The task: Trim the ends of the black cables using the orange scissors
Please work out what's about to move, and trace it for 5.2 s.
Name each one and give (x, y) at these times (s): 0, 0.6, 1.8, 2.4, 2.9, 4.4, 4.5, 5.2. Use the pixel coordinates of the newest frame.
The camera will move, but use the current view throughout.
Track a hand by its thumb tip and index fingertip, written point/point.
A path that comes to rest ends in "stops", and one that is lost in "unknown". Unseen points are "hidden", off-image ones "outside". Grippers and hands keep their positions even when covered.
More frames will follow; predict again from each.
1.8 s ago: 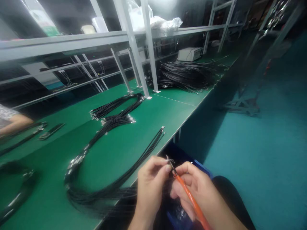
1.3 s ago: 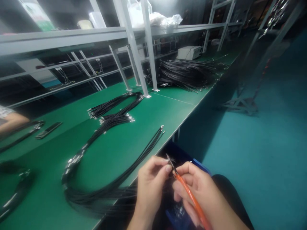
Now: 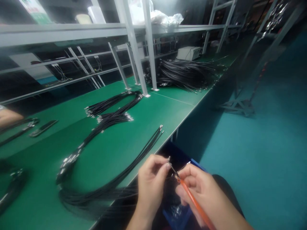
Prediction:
orange-handled scissors: (188, 192) (188, 163) (190, 168) (198, 168) (182, 186) (201, 185) (200, 185) (197, 174)
black cable with stripped end: (168, 162) (165, 161) (176, 168) (174, 163) (174, 163) (163, 163) (163, 162) hidden
left hand: (166, 164)/(166, 166) (160, 165)/(167, 160) (175, 171)/(171, 178) (167, 169)/(169, 174) (166, 168)/(171, 175) (163, 170)/(162, 174) (161, 170)/(162, 173) (134, 164)/(135, 166)
right hand: (169, 190)/(175, 186) (175, 157)/(182, 149) (175, 165)/(183, 153) (181, 162)/(190, 152) (173, 175)/(177, 165) (181, 193)/(183, 182) (183, 197)/(182, 183) (178, 171)/(184, 160)

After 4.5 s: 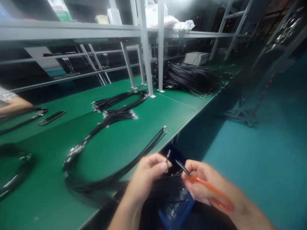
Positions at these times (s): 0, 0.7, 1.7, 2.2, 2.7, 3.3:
orange-handled scissors: (201, 183) (199, 173) (207, 167) (200, 164) (196, 163) (195, 164)
black cable with stripped end: hidden (142, 155) (186, 164) (183, 164) (179, 162) (179, 162)
left hand: (165, 166)/(165, 169) (136, 160)/(137, 162) (183, 168)/(181, 171) (180, 168)/(183, 171) (179, 167)/(178, 169) (178, 167)/(177, 170)
right hand: (185, 191)/(183, 180) (180, 169)/(186, 159) (189, 161)/(197, 152) (184, 156)/(191, 150) (183, 156)/(187, 151) (181, 158)/(187, 152)

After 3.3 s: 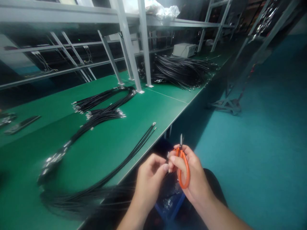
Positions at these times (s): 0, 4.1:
orange-handled scissors: (182, 162) (176, 165)
black cable with stripped end: (167, 161) (159, 162)
left hand: (166, 166)/(166, 170) (158, 171)/(162, 168)
right hand: (168, 157)/(174, 150) (161, 162)/(166, 156)

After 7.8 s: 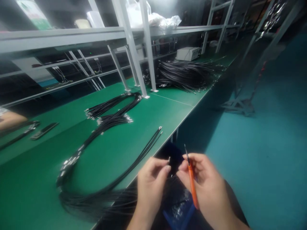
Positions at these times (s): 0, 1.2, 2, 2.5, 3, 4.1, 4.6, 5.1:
orange-handled scissors: (192, 177) (184, 168) (195, 185) (192, 180) (197, 186) (202, 163) (198, 162) (195, 163)
black cable with stripped end: (168, 163) (171, 166) (165, 163) (165, 167) (158, 161) hidden hidden hidden
black cable with stripped end: hidden hidden hidden hidden hidden (151, 143) (179, 164) (179, 163)
left hand: (166, 167)/(167, 167) (169, 170)/(170, 176) (162, 168)/(160, 174) (163, 171)/(161, 176) (157, 168)/(157, 171) (155, 155)/(154, 152) (173, 166)/(177, 167) (175, 168)/(181, 170)
right hand: (173, 172)/(178, 162) (170, 162)/(175, 154) (182, 195)/(171, 183) (180, 183)/(171, 183) (178, 198)/(177, 186) (185, 159)/(186, 153) (183, 158)/(189, 150) (180, 156)/(186, 150)

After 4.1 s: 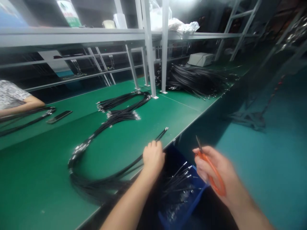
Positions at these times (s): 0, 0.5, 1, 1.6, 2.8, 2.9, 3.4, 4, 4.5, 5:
orange-handled scissors: (210, 166) (205, 165) (202, 165) (196, 165) (191, 168) (191, 168) (191, 169) (191, 166) (190, 161) (192, 165)
black cable with stripped end: (156, 142) (186, 164) (185, 164) (181, 164) (178, 163) (178, 163) (177, 163) (171, 160) (171, 157) (170, 159)
left hand: (159, 154)/(159, 151) (179, 165)/(183, 167) (181, 168)/(186, 171) (178, 168)/(181, 171) (175, 160)/(174, 163) (177, 161)/(175, 164) (174, 161)/(173, 163) (163, 160)/(169, 160) (169, 163)/(169, 165) (169, 165)/(167, 168)
right hand: (192, 160)/(193, 154) (190, 158)/(197, 152) (187, 157)/(194, 152) (184, 159)/(187, 155) (178, 162)/(181, 155) (178, 162)/(181, 155) (178, 163)/(181, 157) (177, 158)/(181, 154) (177, 153)/(181, 148) (176, 157)/(184, 149)

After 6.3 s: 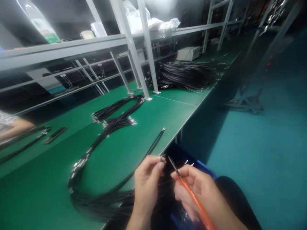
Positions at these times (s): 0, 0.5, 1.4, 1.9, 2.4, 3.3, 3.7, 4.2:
orange-handled scissors: (188, 190) (186, 190) (188, 192) (189, 190) (189, 164) (189, 172) (187, 170) (197, 186)
black cable with stripped end: (163, 160) (167, 163) (168, 163) (170, 163) (175, 165) (174, 167) (171, 166) (167, 165)
left hand: (162, 164)/(163, 163) (165, 168)/(167, 169) (166, 167)/(167, 168) (167, 167)/(168, 169) (171, 169)/(173, 173) (172, 171)/(171, 178) (170, 170)/(167, 177) (165, 170)/(163, 175)
right hand: (166, 189)/(169, 182) (164, 187)/(168, 181) (171, 193)/(172, 186) (168, 186)/(172, 183) (175, 159)/(182, 150) (174, 168)/(177, 156) (172, 168)/(175, 157) (184, 197)/(174, 186)

